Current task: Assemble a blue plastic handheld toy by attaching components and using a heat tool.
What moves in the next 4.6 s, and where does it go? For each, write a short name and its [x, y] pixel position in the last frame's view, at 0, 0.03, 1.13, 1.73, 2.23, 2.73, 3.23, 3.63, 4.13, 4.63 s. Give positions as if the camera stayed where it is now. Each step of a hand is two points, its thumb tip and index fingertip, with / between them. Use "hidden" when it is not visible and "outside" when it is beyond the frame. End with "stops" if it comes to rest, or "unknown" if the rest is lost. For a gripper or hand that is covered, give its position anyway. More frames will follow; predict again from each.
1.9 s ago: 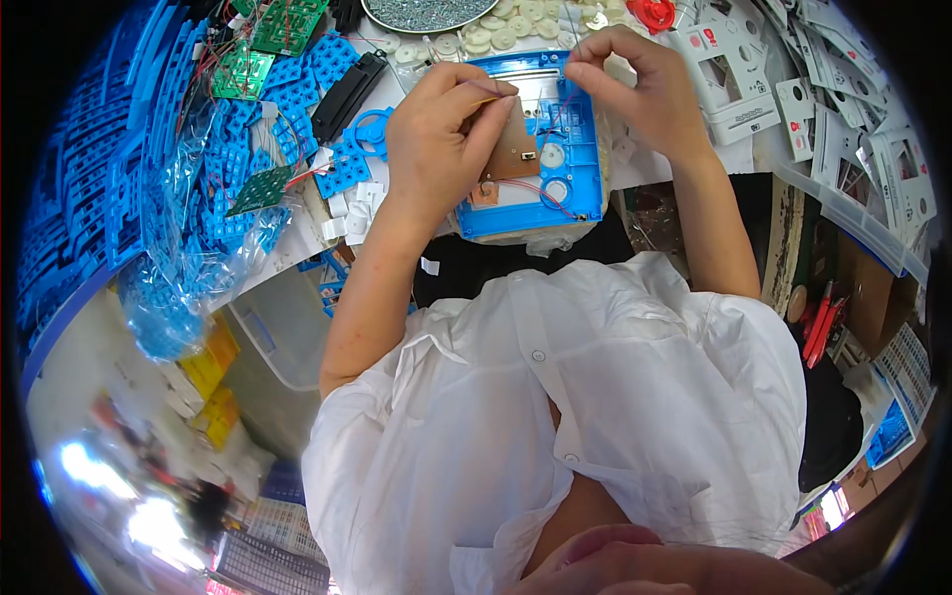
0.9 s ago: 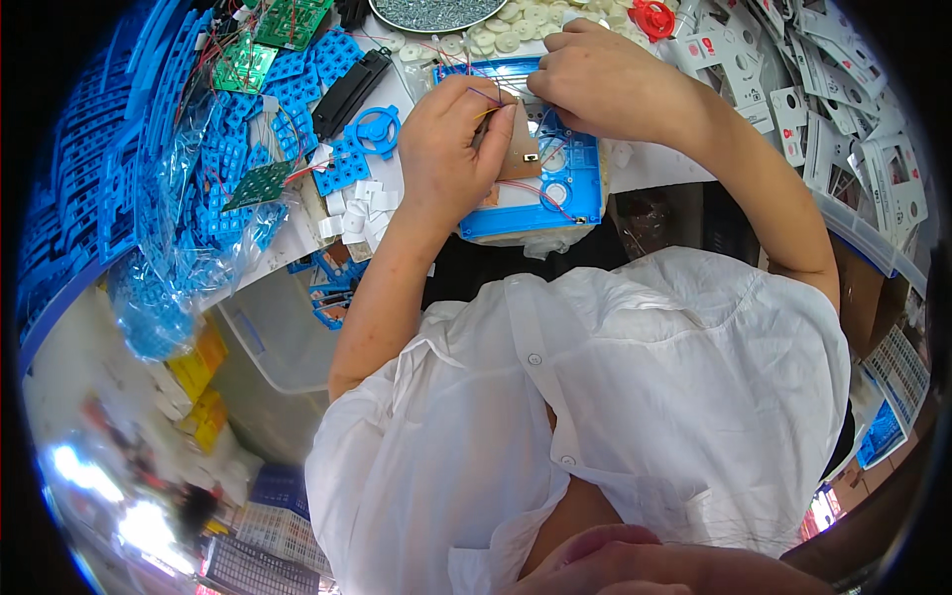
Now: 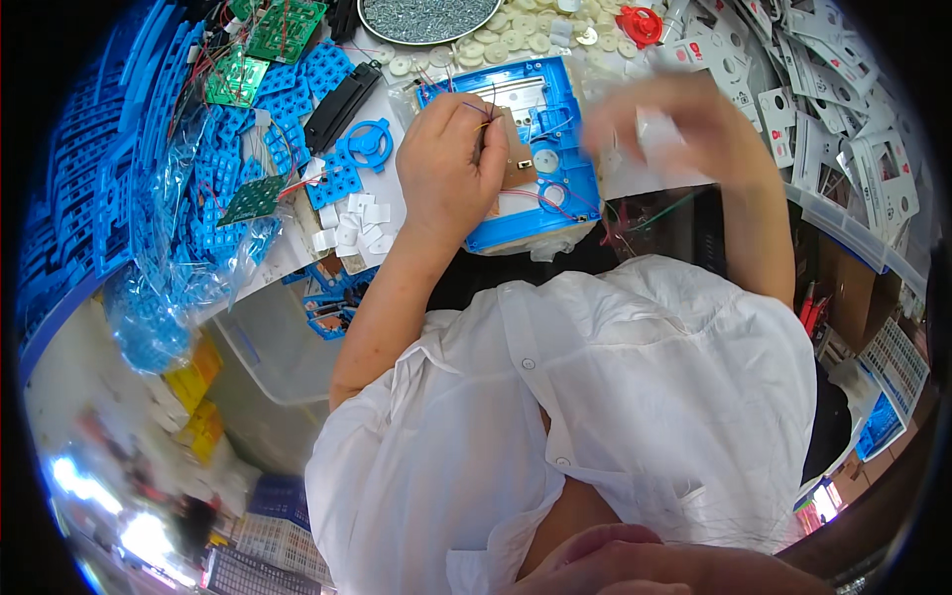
bundle of thin colored wires: [480, 109] [485, 106] [497, 107] [496, 107] [494, 114] [469, 111] [478, 86] [488, 91] [500, 100] [514, 106]
left hand: [499, 126]/[490, 125] [500, 125]/[492, 124] [503, 116]/[496, 116] [501, 116]/[494, 116] [504, 124]/[499, 117] [490, 183]/[500, 162] [499, 182]/[496, 167] [487, 109]/[480, 100] [491, 112]/[490, 106] [507, 113]/[506, 107]
right hand: [629, 237]/[609, 205] [614, 179]/[601, 157] [557, 103]/[547, 93] [571, 109]/[561, 100] [578, 196]/[576, 189] [465, 95]/[474, 71] [466, 90]/[474, 75] [488, 76]/[496, 74] [539, 107]/[547, 99] [563, 141]/[568, 136]

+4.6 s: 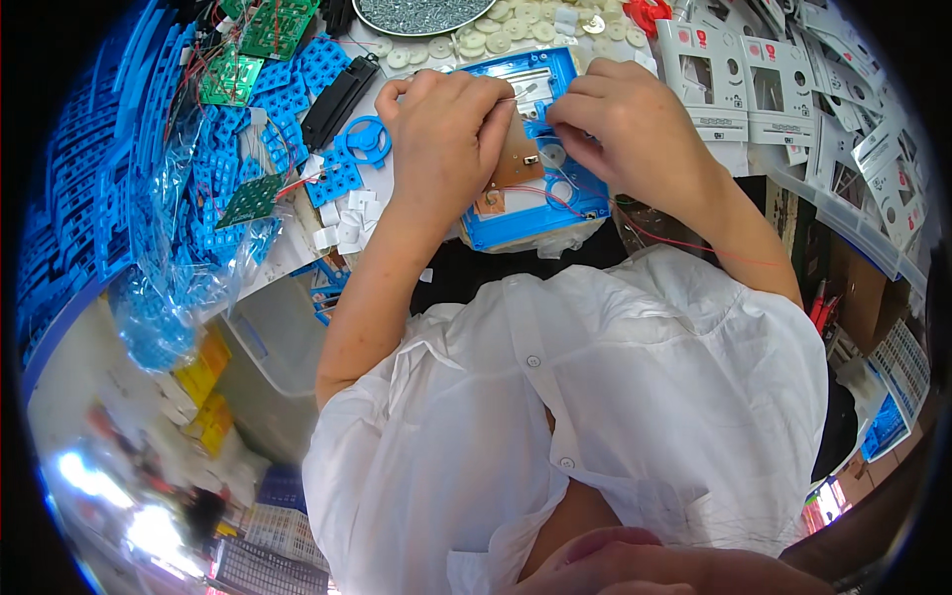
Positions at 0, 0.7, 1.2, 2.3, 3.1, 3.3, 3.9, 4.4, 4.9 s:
bundle of thin colored wires: [515, 98] [525, 101] [523, 105] [508, 93] [518, 100] [518, 99] [533, 99] [536, 101] [530, 109]
right hand: [567, 134]/[572, 129] [549, 115]/[547, 104] [565, 148]/[554, 132] [540, 106]/[527, 92] [546, 103]/[535, 75] [537, 109]/[534, 88] [551, 98]/[553, 91] [557, 86]/[540, 73] [552, 108]/[551, 95]

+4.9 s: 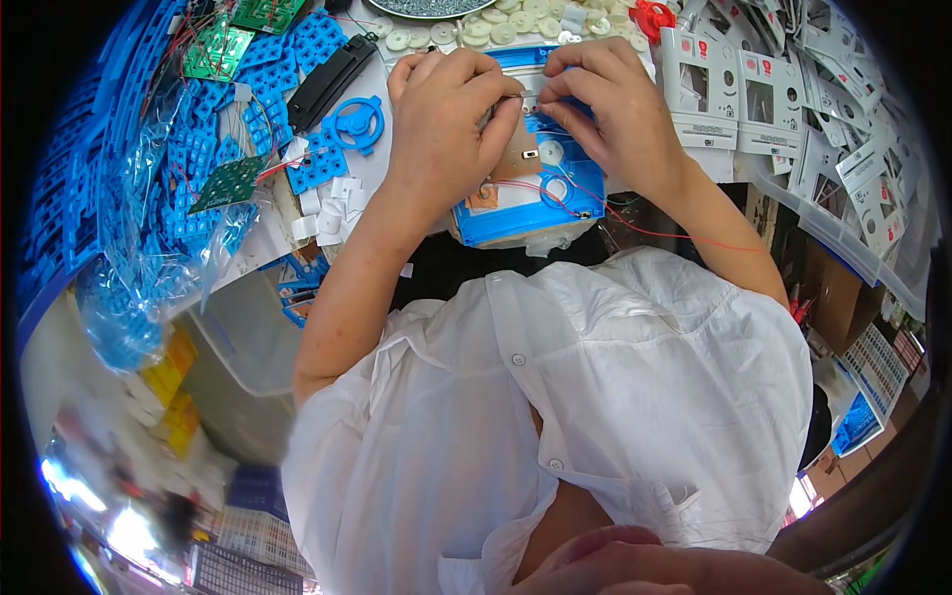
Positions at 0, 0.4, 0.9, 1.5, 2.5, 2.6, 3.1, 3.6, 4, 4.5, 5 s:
bundle of thin colored wires: [530, 103] [526, 101] [526, 100] [517, 97] hidden hidden hidden [512, 113] [505, 96] [496, 100] [487, 105]
left hand: [515, 105]/[516, 97] [513, 102]/[512, 95] [511, 98]/[516, 87] [499, 93]/[498, 87] [508, 103]/[509, 95] [510, 106]/[509, 100] [511, 109]/[514, 100] [499, 83]/[485, 80] [500, 78]/[496, 75] [507, 79]/[504, 67] [485, 208]/[496, 150]
right hand: [551, 103]/[552, 90] [544, 108]/[544, 94] [555, 143]/[545, 119] [558, 155]/[540, 116] [550, 149]/[546, 126] [554, 148]/[549, 128] [563, 144]/[559, 122] [554, 148]/[544, 123] [554, 140]/[534, 114] stops

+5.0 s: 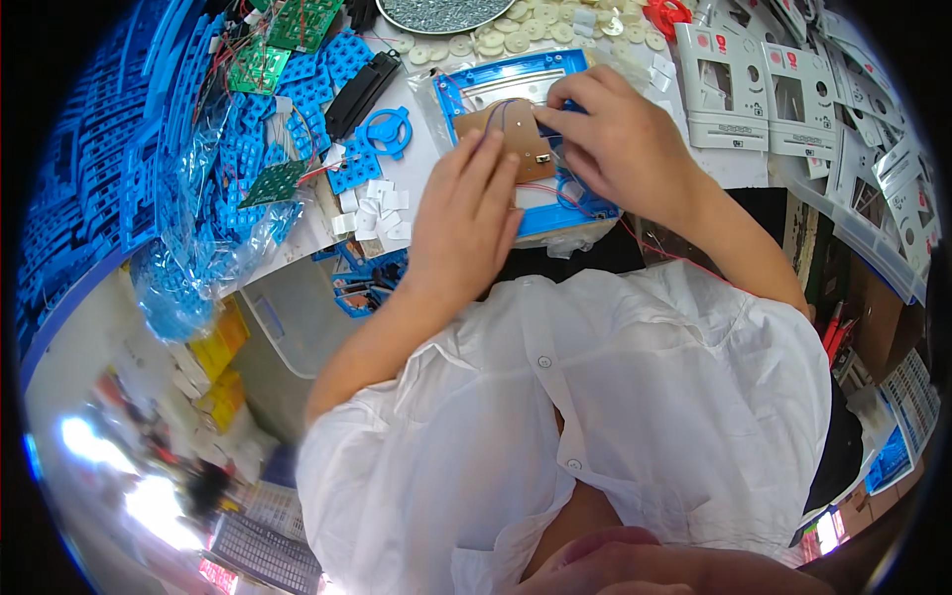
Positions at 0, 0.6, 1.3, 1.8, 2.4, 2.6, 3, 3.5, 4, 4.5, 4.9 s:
black plastic slot component: hidden hidden hidden hidden hidden hidden outside [364, 3] [564, 50] [534, 136] [525, 137]
bundle of thin colored wires: [506, 113] [507, 107] [508, 99] [497, 95] [516, 100] [500, 101] [496, 103] [493, 96] [497, 105] [481, 106] [498, 107]
left hand: [510, 210]/[516, 155] [486, 173]/[477, 142] [509, 102]/[506, 95] [507, 101]/[504, 96] [510, 113]/[511, 105] [501, 115]/[499, 106] [501, 117]/[496, 111] [499, 112]/[494, 106] [499, 116]/[496, 111] [479, 120]/[478, 112] [493, 122]/[493, 112]
right hand: [569, 141]/[547, 114] [461, 92]/[463, 70] [510, 99]/[545, 97] [550, 119]/[533, 77] [549, 126]/[517, 76] [508, 38]/outside outside outside [600, 80]/[615, 37] [584, 143]/[581, 113] [521, 167]/[503, 90]

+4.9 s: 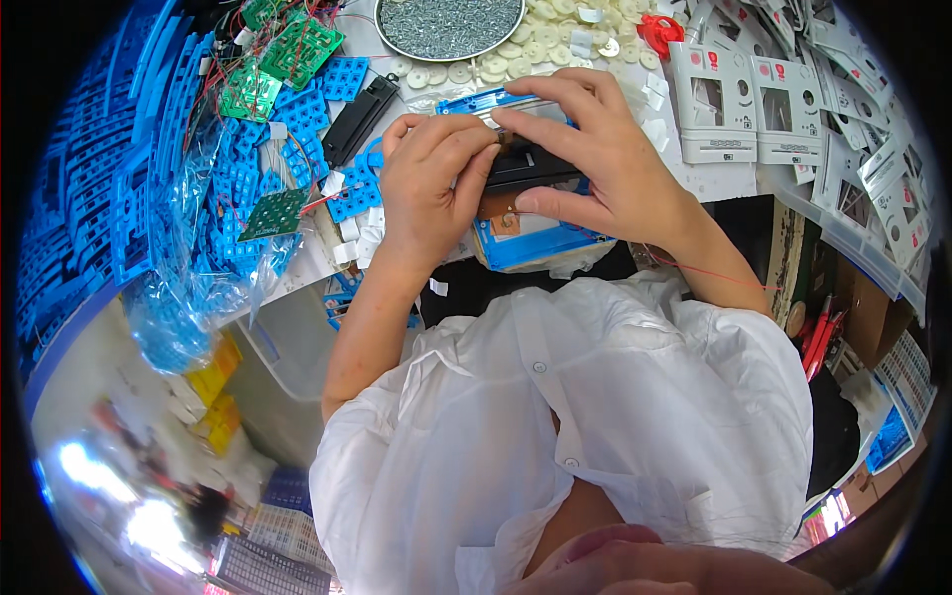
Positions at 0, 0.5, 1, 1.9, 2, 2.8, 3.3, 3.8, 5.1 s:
bundle of thin colored wires: [503, 135] [508, 137] [516, 128] hidden hidden [500, 134] [462, 139] [462, 139] hidden
left hand: [495, 148]/[495, 139] [490, 146]/[488, 139] [488, 147]/[483, 144] [492, 194]/[487, 155] [495, 195]/[490, 153] [499, 180]/[492, 133] [455, 6]/[439, 7] [511, 44]/[501, 51] [514, 189]/[508, 140]
right hand: [526, 194]/[508, 118] [566, 178]/[554, 130] [568, 179]/[547, 130] [565, 171]/[521, 138] [565, 170]/[524, 137] [566, 172]/[528, 132] [715, 96]/[751, 35] unknown

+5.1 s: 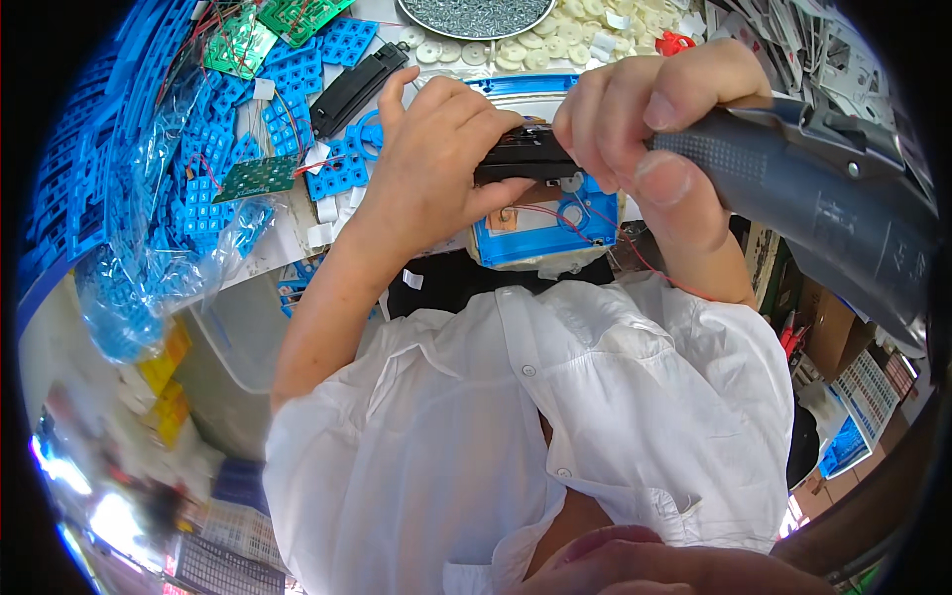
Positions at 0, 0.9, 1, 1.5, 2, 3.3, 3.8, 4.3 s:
black plastic slot component: [524, 155] [520, 156] [518, 157] [535, 147] [527, 102] [531, 100] [547, 98] [547, 98]
gray electric screwdriver: [788, 186] [750, 235] [751, 234] [826, 128] hidden [759, 30] [753, 23] [747, 17]
bundle of thin colored wires: hidden hidden hidden hidden hidden [488, 120] [466, 130] [466, 130]
left hand: [514, 182]/[518, 131] [523, 183]/[521, 134] [525, 182]/[522, 133] [528, 168]/[526, 119] [511, 110]/[492, 50] [495, 128]/[505, 106] outside outside
right hand: [661, 199]/[667, 108] [562, 218]/[603, 156] [552, 211]/[597, 161] [745, 143]/outside [567, 128]/[546, 85] [563, 116]/[533, 70] unknown

